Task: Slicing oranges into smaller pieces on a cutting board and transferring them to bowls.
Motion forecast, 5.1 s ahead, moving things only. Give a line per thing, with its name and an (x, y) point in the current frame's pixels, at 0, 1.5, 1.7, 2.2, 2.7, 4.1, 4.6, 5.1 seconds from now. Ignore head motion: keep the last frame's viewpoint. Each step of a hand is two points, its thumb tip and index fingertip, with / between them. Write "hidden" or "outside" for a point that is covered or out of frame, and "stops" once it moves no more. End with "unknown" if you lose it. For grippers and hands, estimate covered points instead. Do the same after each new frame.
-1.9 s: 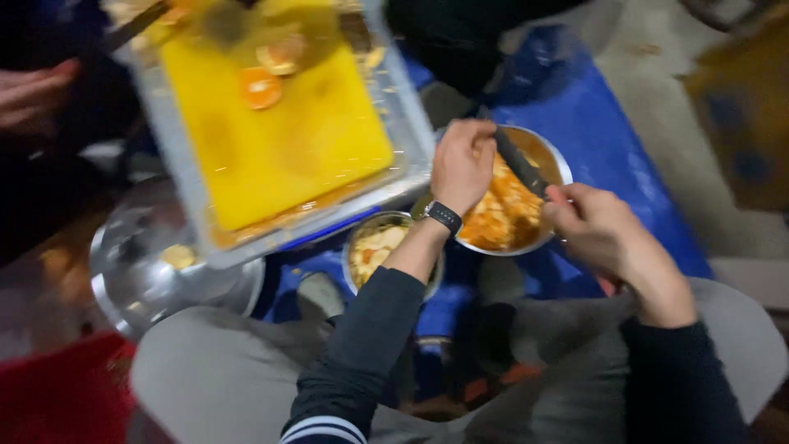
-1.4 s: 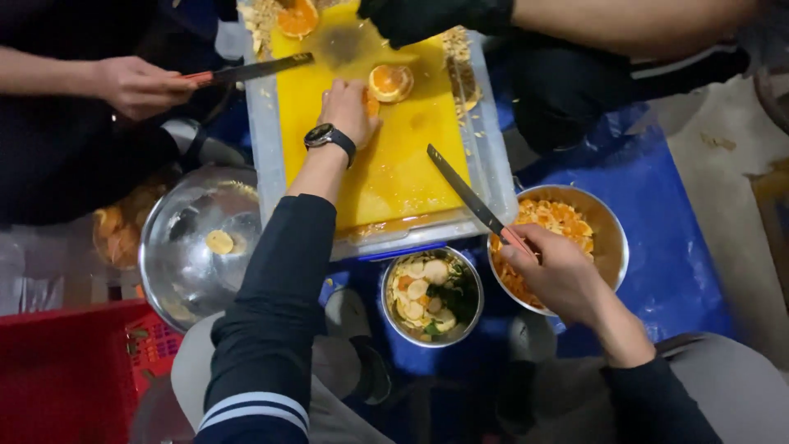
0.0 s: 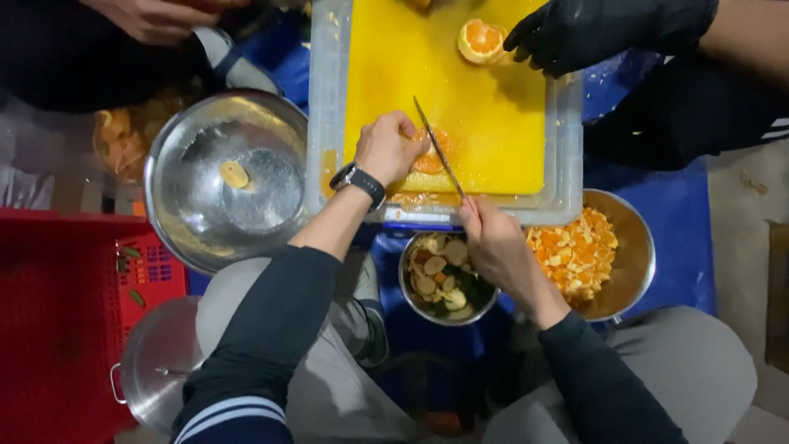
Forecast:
knife with red handle: (451, 175) (497, 199) (483, 196) (477, 199) (475, 198) (520, 185) (501, 210) (471, 201)
peeled orange slice: (430, 150) (440, 149) (446, 150) (444, 153) (443, 154) (460, 140) (499, 142) (499, 142)
peeled oval orange slice: hidden (399, 95) (399, 95) (399, 95) (399, 95) (399, 95) (416, 95) (411, 111)
left hand: (422, 146)/(409, 140) (441, 170)/(431, 128) (452, 174)/(430, 131) (447, 170)/(443, 140) (442, 175)/(433, 128) (461, 168)/(452, 117) (392, 96)/(388, 75) (401, 134)/(392, 106)
right hand: (457, 202)/(458, 205) (508, 230)/(495, 253) (494, 230)/(485, 250) (488, 232)/(484, 257) (484, 235)/(476, 247) (528, 221)/(517, 245) (518, 250)/(509, 271) (484, 235)/(481, 240)

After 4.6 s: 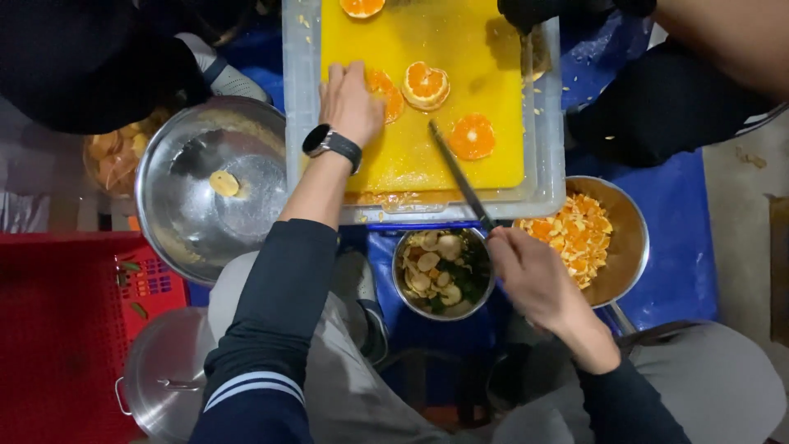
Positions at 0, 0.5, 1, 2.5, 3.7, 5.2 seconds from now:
knife with red handle: (476, 205) (447, 197) (433, 171) (438, 192) (457, 195) (458, 196)
peeled oval orange slice: (381, 96) (378, 111) (368, 114) (381, 116) (408, 138) (405, 143)
left hand: (368, 100)/(363, 80) (380, 137)/(369, 110) (389, 134)/(387, 114) (368, 131)/(357, 111) (410, 147)/(409, 131) (392, 159)/(388, 135)
right hand: (494, 243)/(487, 264) (461, 230)/(459, 235) (450, 196)/(455, 204) (445, 220)/(452, 232) (464, 225)/(459, 242) (460, 220)/(460, 242)

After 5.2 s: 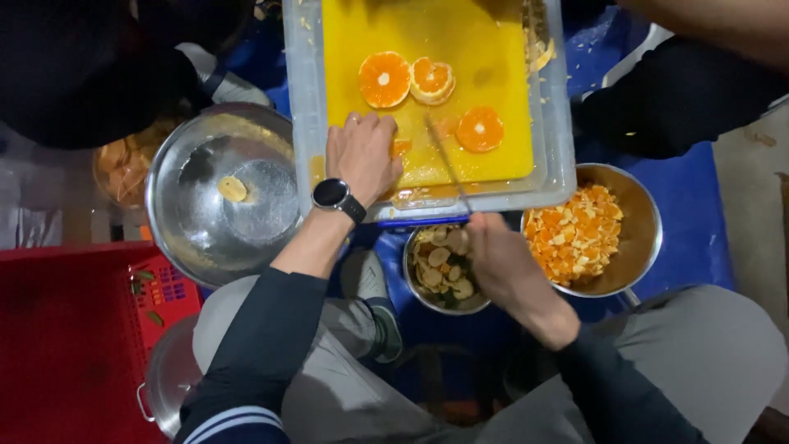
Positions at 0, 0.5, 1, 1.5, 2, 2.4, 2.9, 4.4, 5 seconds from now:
knife with red handle: (461, 195) (451, 203) (451, 203) (425, 194) (473, 193) (442, 204) (455, 195) (430, 199) (454, 199)
peeled oval orange slice: (401, 146) (404, 146) (404, 148) (377, 132) (382, 136) (401, 145) (399, 149) (394, 150) (416, 136)
left hand: (393, 158)/(388, 135) (402, 156)/(396, 139) (399, 160)/(396, 142) (376, 148)/(369, 122) (377, 147)/(376, 125) (402, 157)/(393, 138) (398, 162)/(389, 136) (389, 167)/(382, 156) (411, 150)/(400, 143)
right hand: (464, 220)/(466, 241) (457, 236)/(463, 242) (460, 232)/(460, 244) (429, 224)/(440, 239) (483, 220)/(488, 238) (451, 232)/(459, 241) (466, 236)/(470, 222) (450, 229)/(455, 232) (466, 227)/(471, 240)

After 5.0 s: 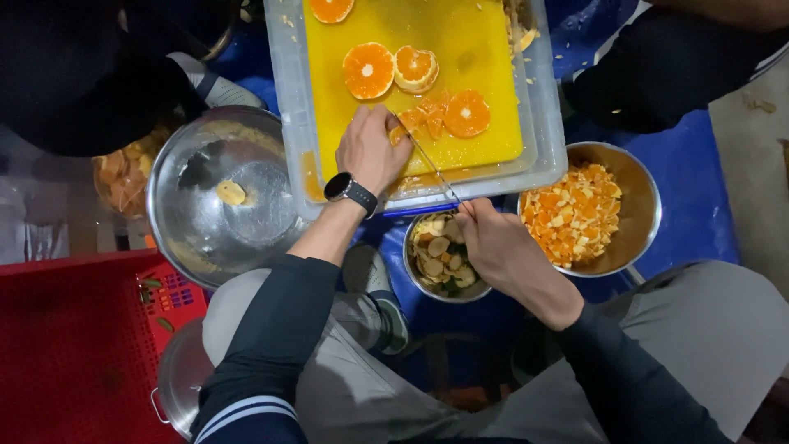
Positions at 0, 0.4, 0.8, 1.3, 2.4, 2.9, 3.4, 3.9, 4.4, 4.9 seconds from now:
knife with red handle: (445, 184) (446, 183) (450, 189) (453, 188) (506, 169) (481, 179) (488, 172) (638, 251) (595, 271) (610, 234)
peeled orange slice: (466, 113) (466, 113) (466, 113) (466, 113) (474, 110) (475, 97) (477, 91) (648, 166) hidden hidden
peeled oval orange slice: (407, 125) (411, 121) (415, 119) (429, 114) hidden (459, 103) (458, 92) (627, 167) hidden hidden
left hand: (402, 139)/(391, 132) (397, 139)/(391, 136) (398, 140)/(392, 144) (397, 146)/(394, 141) (480, 112)/(462, 92) (474, 95)/(469, 77) (473, 80)/(465, 68) (637, 161)/(637, 140) (567, 208)/(559, 199) (584, 220)/(579, 214)
right hand: (457, 211)/(465, 224) (454, 215)/(466, 226) (465, 224)/(471, 226) (462, 219)/(469, 229) (519, 187)/(499, 221) (499, 192)/(479, 202) (504, 184)/(483, 203) (654, 262)/(630, 280) (598, 275)/(583, 291) (602, 247)/(591, 264)

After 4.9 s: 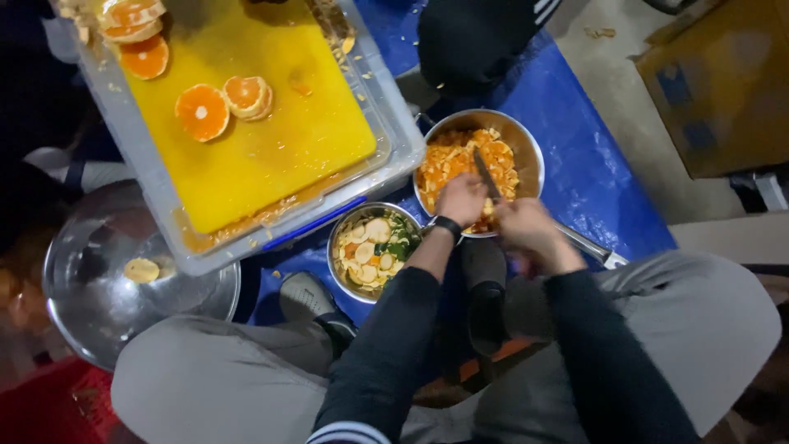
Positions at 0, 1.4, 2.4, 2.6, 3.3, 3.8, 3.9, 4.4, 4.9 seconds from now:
knife with red handle: (496, 195) (549, 191) (324, 149) (334, 172) (339, 146) (338, 178) (342, 149) (343, 175) (353, 188)
large peeled orange slice: (201, 112) (201, 112) (201, 112) (201, 112) (201, 112) (201, 112) (201, 112) (222, 113) (222, 145)
left hand: (482, 188)/(479, 184) (460, 155)/(468, 138) (144, 125)/(131, 116) (140, 127)/(123, 115) (159, 130)/(140, 113) (148, 135)/(136, 117) (156, 139)/(146, 119) (230, 119)/(198, 86) (228, 145)/(202, 129)
right hand: (490, 210)/(493, 228) (567, 211)/(581, 248) (353, 146)/(337, 137) (361, 168)/(349, 158) (374, 144)/(352, 134) (378, 178)/(354, 165) (372, 153)/(362, 140) (382, 181)/(364, 170) (387, 191)/(369, 178)

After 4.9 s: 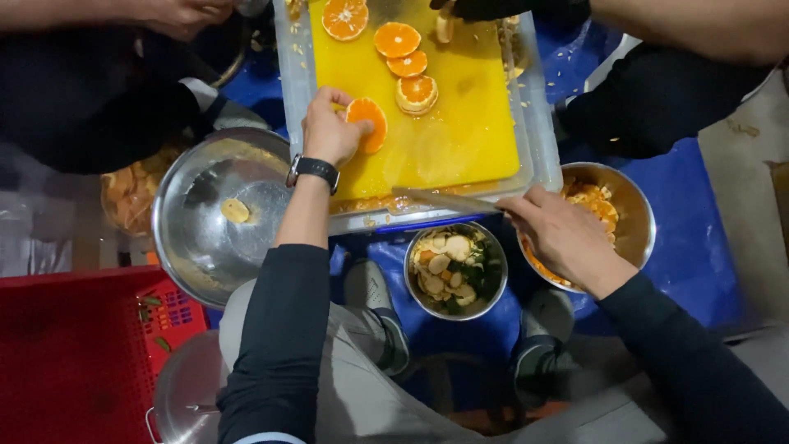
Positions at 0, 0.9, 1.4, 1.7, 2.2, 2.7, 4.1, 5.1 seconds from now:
knife with red handle: (481, 206) (404, 196) (382, 174) (396, 207) (383, 197) (401, 233) (454, 257) (421, 187)
large peeled orange slice: (364, 126) (372, 153) (372, 155) (375, 157) (379, 156) (377, 156) (380, 156) (386, 158)
left hand: (366, 127)/(349, 106) (368, 152)/(349, 152) (367, 152)/(347, 148) (364, 152)/(344, 146) (359, 153)/(347, 146) (352, 153)/(347, 143) (375, 160)/(393, 146) (385, 181)/(375, 141)
right hand: (516, 219)/(500, 201) (411, 222)/(409, 209) (388, 196)/(394, 193) (403, 238)/(411, 238) (387, 223)/(396, 219) (409, 275)/(416, 265) (472, 296)/(466, 290) (422, 209)/(426, 203)

